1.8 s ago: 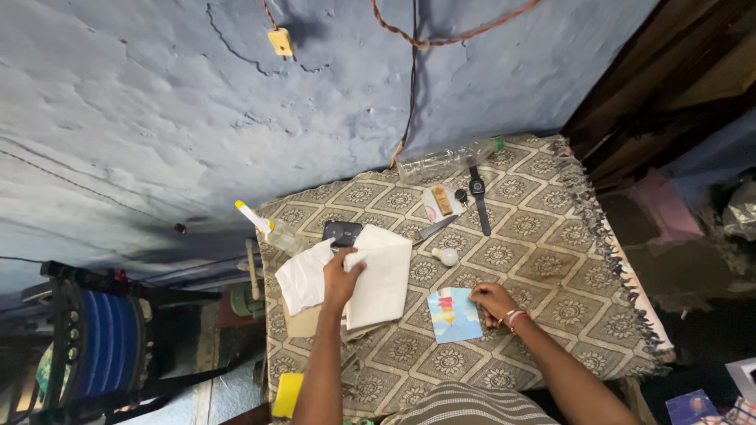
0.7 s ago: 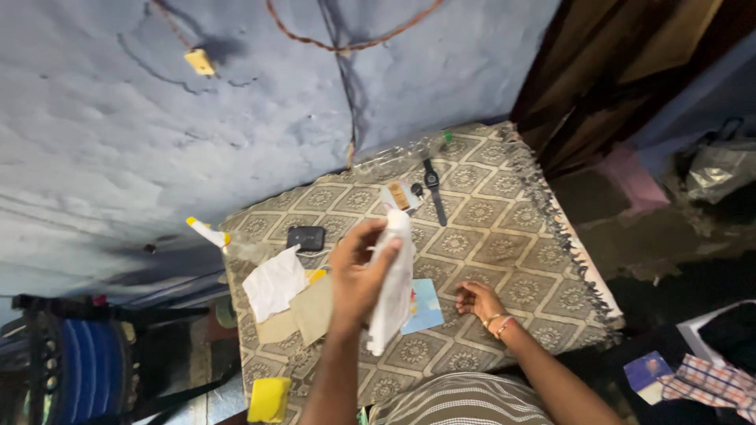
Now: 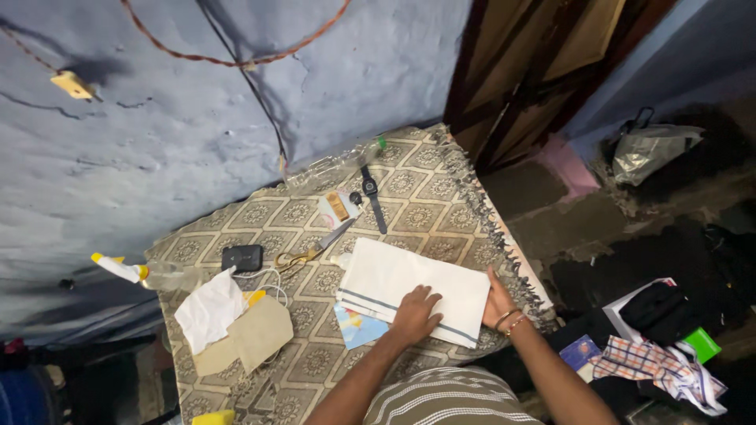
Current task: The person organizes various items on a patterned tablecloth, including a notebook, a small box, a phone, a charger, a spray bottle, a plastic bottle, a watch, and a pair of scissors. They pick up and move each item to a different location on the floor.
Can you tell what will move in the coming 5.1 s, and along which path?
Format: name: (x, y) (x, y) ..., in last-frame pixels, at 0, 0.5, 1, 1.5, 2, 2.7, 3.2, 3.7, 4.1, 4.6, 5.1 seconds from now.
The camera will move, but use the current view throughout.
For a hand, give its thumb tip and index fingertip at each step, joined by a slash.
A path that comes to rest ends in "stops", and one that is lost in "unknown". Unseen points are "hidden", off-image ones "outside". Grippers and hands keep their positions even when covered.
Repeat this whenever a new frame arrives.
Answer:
folded white cloth with striped border: (413, 290) (417, 285) (437, 279) (433, 279) (425, 277) (396, 270) (399, 270) (426, 267) (404, 189) (394, 214) (402, 213)
left hand: (440, 317)/(439, 296) (457, 309)/(448, 277) (453, 289)/(442, 261) (461, 289)/(446, 259) (435, 315)/(426, 291) (373, 295)/(364, 294) (388, 280)/(362, 255) (420, 262)/(421, 258) (394, 202)/(393, 192) (389, 228)/(386, 218) (389, 231)/(390, 226)
right hand: (490, 266)/(459, 277) (475, 267)/(461, 273) (488, 265)/(478, 268) (486, 276)/(476, 278) (498, 261)/(471, 261) (392, 328)/(387, 295) (393, 343)/(388, 309) (421, 349)/(417, 321) (424, 353)/(419, 325) stops

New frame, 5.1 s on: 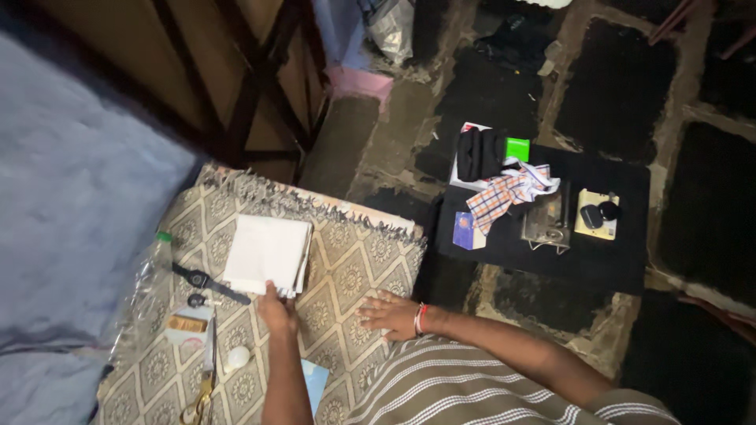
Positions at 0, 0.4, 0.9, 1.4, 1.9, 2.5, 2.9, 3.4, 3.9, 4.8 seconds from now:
folded white cloth with striped border: (269, 254) (276, 228) stops
black power bank: outside outside outside outside outside (149, 418) (124, 421) (250, 410) (291, 382) (306, 347)
left hand: (269, 282)/(268, 276) (311, 289)/(309, 284) (270, 390)/(268, 386) outside (165, 412)/(142, 414) (184, 401)/(137, 414) (138, 410)/(123, 414) (238, 407)/(249, 389) (265, 388)/(282, 368) (313, 364)/(312, 356)
right hand: (388, 341)/(360, 326) (386, 331)/(363, 313) (357, 324)/(346, 312) (341, 336)/(298, 306) (336, 338)/(289, 310) (335, 339)/(287, 311) (339, 341)/(291, 312) (337, 341)/(297, 311) (304, 388)/(290, 372) (316, 340)/(315, 338)

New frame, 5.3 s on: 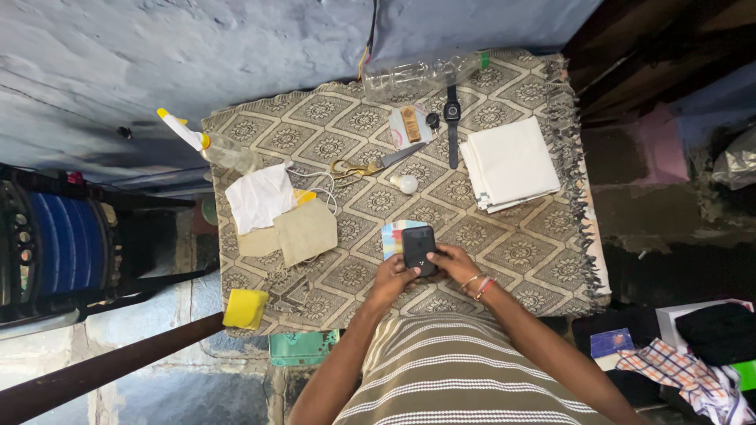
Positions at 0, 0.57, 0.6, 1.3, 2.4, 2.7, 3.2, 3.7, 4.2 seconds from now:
black power bank: (419, 250) (385, 240) (382, 239) (363, 229) stops
light blue card with lettering on its back: (396, 238) (410, 246) (407, 246) (408, 235) (452, 237) (450, 239) (445, 243) (440, 249) (418, 252)
cardboard piece with white and blue print: (306, 231) (306, 231) (306, 231) (306, 231) (424, 240) (434, 244) (436, 243) (428, 248) (394, 243)
left hand: (417, 270)/(415, 258) (386, 256)/(384, 250) (383, 255)/(381, 250) (346, 255)/(342, 248) (453, 265)/(440, 264) (449, 258)/(439, 251) (447, 284)/(431, 243) (425, 264)/(430, 251) (396, 255)/(396, 245)
right hand: (430, 256)/(425, 248) (414, 252)/(417, 220) (412, 255)/(415, 220) (428, 233)/(430, 218) (461, 239)/(456, 243) (472, 234)/(458, 242) (457, 245)/(454, 242) (452, 241)/(448, 234) (446, 255)/(448, 243)

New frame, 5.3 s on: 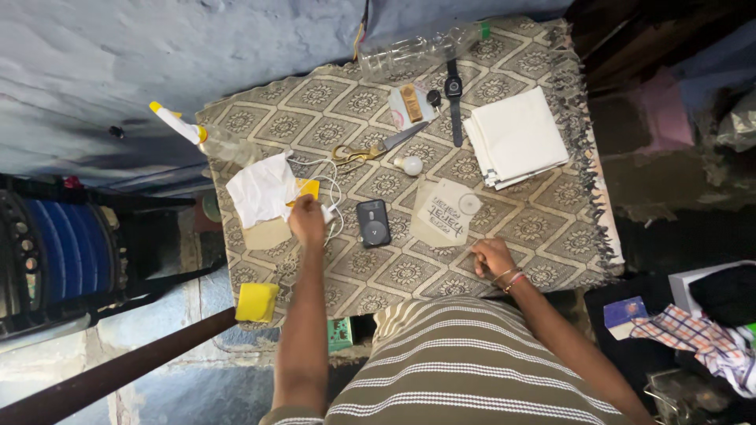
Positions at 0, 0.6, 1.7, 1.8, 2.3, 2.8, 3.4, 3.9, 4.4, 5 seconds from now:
small yellow card with plain back: (306, 191) (305, 188) (394, 215) (409, 227) (436, 252) (442, 201) stops
cardboard piece with colorful floral print: (266, 235) (266, 235) (266, 235) (266, 235) (266, 235) (266, 235) (266, 235) (256, 233) (262, 230) (365, 221)
left hand: (314, 202)/(310, 196) (315, 194)/(308, 199) (365, 211)/(371, 208) (384, 217)/(388, 218) (434, 225)/(433, 221) (329, 219)/(331, 215) (275, 238)/(270, 236) (278, 234)/(261, 233) (276, 232)/(274, 230) (320, 238)/(322, 226)
right hand: (475, 245)/(480, 257) (474, 244)/(479, 253) (469, 238)/(472, 247) (472, 235)/(472, 246) (451, 251)/(451, 252) (470, 230)/(471, 233) (416, 265)/(416, 266) (414, 266)/(417, 270) (415, 265)/(417, 270) (420, 261)/(419, 265)

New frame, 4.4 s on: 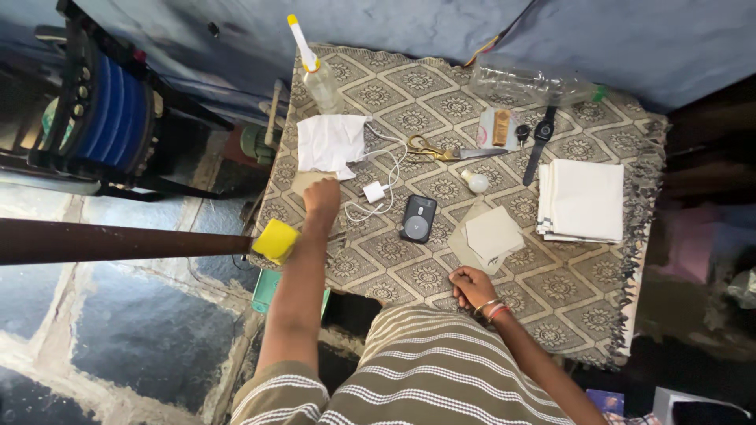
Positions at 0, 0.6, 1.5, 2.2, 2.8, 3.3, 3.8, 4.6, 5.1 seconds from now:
cardboard piece with colorful floral print: (312, 182) (444, 214) (477, 238) (482, 246) (488, 247) (490, 244) (518, 203) (520, 237) (524, 245)
left hand: (331, 189)/(328, 187) (412, 208)/(414, 199) (453, 241)/(447, 227) (464, 253)/(457, 228) (470, 259)/(461, 231) (475, 261)/(457, 226) (496, 232)/(497, 218) (495, 244)/(471, 217) (506, 254)/(479, 211)
right hand: (452, 276)/(451, 282) (456, 275)/(453, 278) (469, 283)/(465, 287) (488, 279)/(481, 282) (493, 278)/(484, 280) (497, 279)/(488, 282) (502, 278)/(492, 281) (506, 279)/(496, 283) (519, 288)/(509, 290)

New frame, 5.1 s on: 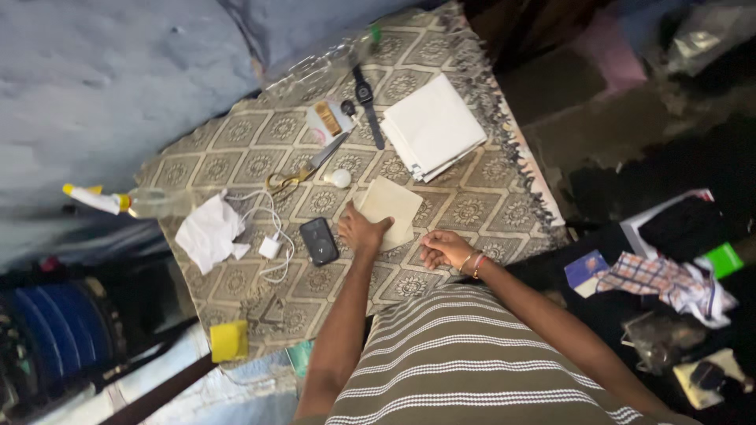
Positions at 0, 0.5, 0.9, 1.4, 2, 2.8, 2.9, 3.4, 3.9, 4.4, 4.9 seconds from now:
cardboard piece with colorful floral print: (389, 210) (411, 216) (493, 265) (582, 285) (604, 274) (595, 247) stops
white light bulb: (339, 178) (339, 178) (339, 178) (339, 178) (339, 178) (339, 178) (339, 178) (339, 178) (339, 178) (344, 168) (358, 169)
left hand: (392, 222)/(347, 203) (400, 225)/(382, 208) (491, 268)/(489, 258) (480, 279)/(479, 273) (489, 265)/(492, 266) (425, 265)/(412, 243) (417, 272)/(398, 245) (414, 272)/(389, 244) (401, 274)/(384, 247) (394, 271)/(384, 249) (392, 263)/(387, 239)
right hand: (427, 239)/(423, 245) (461, 252)/(458, 256) (497, 278)/(494, 279) (586, 297)/(584, 304) (622, 298)/(613, 295) (466, 233)/(458, 218) (459, 234)/(446, 215) (444, 225)/(428, 214) (419, 203)/(418, 197) (346, 188)/(336, 164) (350, 183)/(348, 168)

